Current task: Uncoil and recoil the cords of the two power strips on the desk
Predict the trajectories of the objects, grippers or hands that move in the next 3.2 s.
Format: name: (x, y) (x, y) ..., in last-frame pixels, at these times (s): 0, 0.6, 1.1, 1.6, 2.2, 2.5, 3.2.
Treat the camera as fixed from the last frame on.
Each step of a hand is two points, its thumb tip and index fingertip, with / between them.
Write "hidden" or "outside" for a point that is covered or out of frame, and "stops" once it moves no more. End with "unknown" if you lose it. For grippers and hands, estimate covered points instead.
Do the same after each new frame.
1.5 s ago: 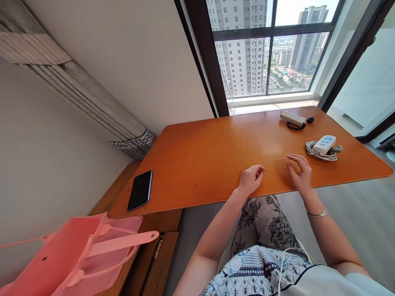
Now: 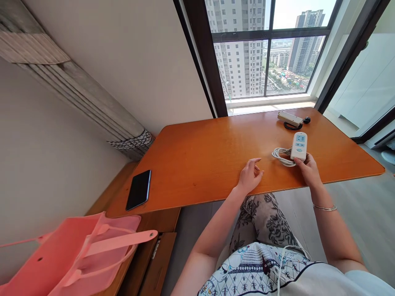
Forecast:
white power strip with white cord: (299, 146) (287, 150) (285, 154) (284, 151) (293, 156) (294, 156) (296, 148)
left hand: (261, 172)/(261, 161) (265, 173)/(266, 172) (265, 163)/(264, 153) (269, 170)/(271, 168) (269, 168)/(265, 159) (272, 173)/(264, 164) (260, 157)/(258, 160)
right hand: (293, 157)/(297, 152) (284, 164)/(286, 157) (282, 170)/(284, 161) (280, 167)/(284, 158) (291, 172)/(285, 161) (296, 169)/(289, 160) (290, 163)/(291, 157)

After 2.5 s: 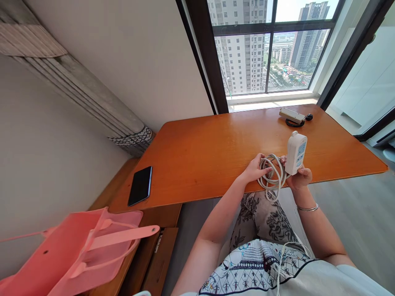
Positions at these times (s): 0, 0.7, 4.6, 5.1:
white power strip with white cord: (296, 153) (298, 145) (368, 144) (365, 144)
left hand: (273, 170)/(265, 161) (261, 154)/(258, 157) unknown
right hand: (298, 166)/(291, 157) (292, 161)/(293, 154) (357, 149)/(358, 146) (354, 146)/(357, 146)

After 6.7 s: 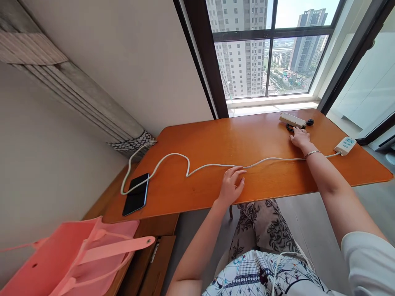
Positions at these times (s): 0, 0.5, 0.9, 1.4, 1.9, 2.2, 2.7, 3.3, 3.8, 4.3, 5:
cream power strip with black cord: (293, 121) (288, 130) (264, 147) (261, 148) (287, 129) (308, 126) (330, 145) (326, 155) (297, 156) (301, 154) (294, 159)
left hand: (241, 177)/(245, 172) (245, 174)/(248, 169) (261, 156)/(256, 151) (262, 161)/(259, 154) (264, 163)/(260, 156) (264, 162)/(262, 159) (249, 149)/(249, 152) (255, 160)/(250, 160) (254, 162)/(250, 162) (253, 165)/(251, 161) (249, 162)/(251, 159)
right hand: (290, 135)/(294, 129) (283, 140)/(285, 139) (264, 160)/(262, 158) (262, 154)/(266, 145) (285, 137)/(280, 138) (303, 138)/(295, 135) (323, 153)/(314, 149) (319, 161)/(311, 156) (300, 159)/(290, 155) (306, 157)/(292, 150) (301, 164)/(287, 155)

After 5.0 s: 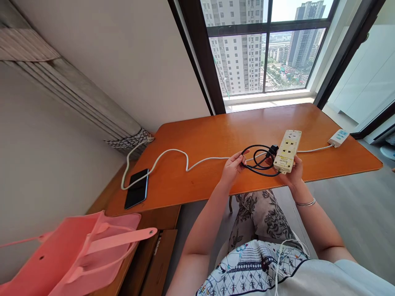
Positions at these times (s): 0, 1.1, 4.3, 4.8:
cream power strip with black cord: (288, 150) (285, 153) (363, 144) (351, 143)
left hand: (245, 155)/(247, 152) (241, 159)/(240, 154) (144, 159)/(143, 158) (165, 158)/(144, 162)
right hand: (294, 155)/(281, 148) (292, 153)/(279, 152) (351, 142)/(352, 146) (344, 134)/(355, 137)

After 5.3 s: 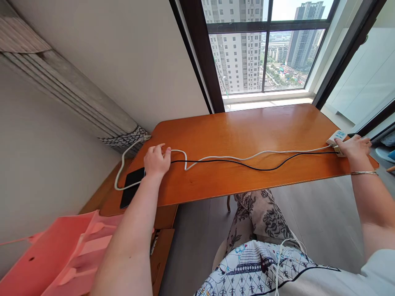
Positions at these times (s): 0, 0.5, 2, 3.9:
white power strip with white cord: (337, 136) (337, 136) (305, 145) (257, 155)
cream power strip with black cord: (351, 146) (351, 147) (314, 152) (249, 174)
left hand: (171, 150)/(167, 149) (222, 163)/(229, 157) (234, 144)/(229, 141) (253, 141)/(248, 147)

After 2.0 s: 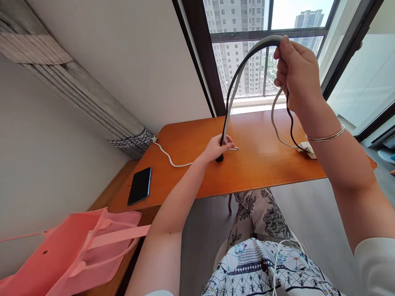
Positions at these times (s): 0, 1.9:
white power strip with white cord: (304, 146) (258, 156)
cream power strip with black cord: (312, 152) (249, 174)
left hand: (235, 145)/(230, 142) (253, 141)/(248, 147)
right hand: (278, 24)/(279, 58) outside

